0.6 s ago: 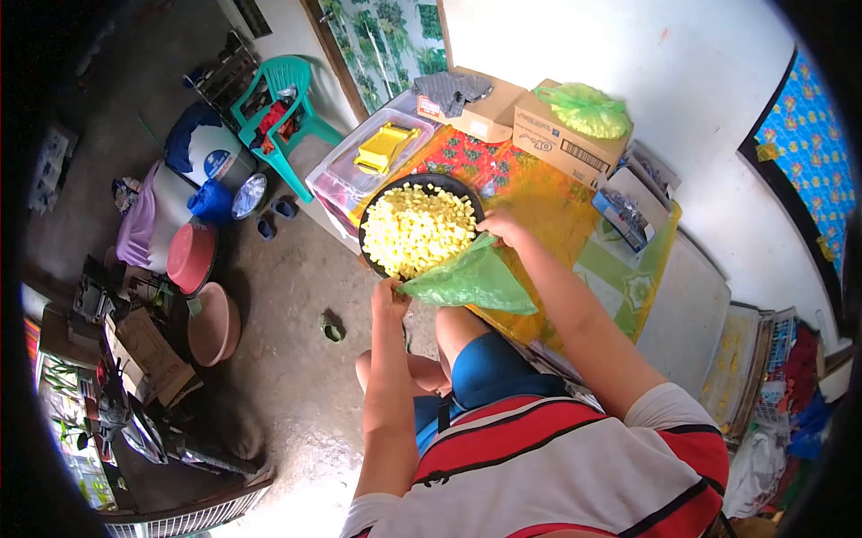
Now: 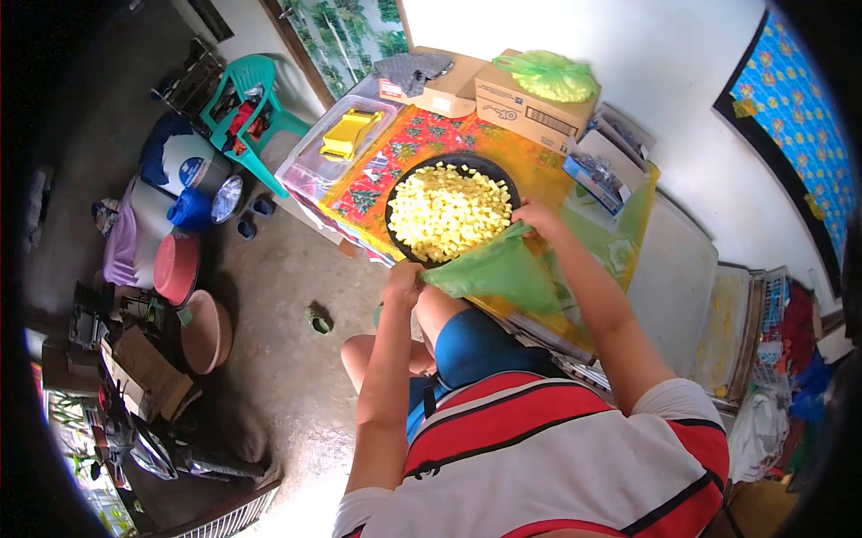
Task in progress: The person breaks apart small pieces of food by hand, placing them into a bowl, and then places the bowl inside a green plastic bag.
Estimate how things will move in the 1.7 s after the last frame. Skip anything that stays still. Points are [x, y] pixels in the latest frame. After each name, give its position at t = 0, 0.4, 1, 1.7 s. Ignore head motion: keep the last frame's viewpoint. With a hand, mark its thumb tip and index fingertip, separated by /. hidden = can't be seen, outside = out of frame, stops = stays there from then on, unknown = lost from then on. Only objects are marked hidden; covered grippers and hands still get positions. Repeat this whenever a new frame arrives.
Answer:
black round bowl of yellow food pieces: [453, 210] [487, 208] [487, 205] [498, 200]
empty green plastic bag: [496, 272] [526, 278] [517, 277] [516, 281]
left hand: [421, 268]/[420, 262] [446, 263]/[443, 257] [438, 257]/[439, 252] [441, 257]/[447, 243]
right hand: [514, 219]/[515, 209] [545, 226]/[551, 220] [543, 219]/[543, 221] [551, 228]/[549, 224]

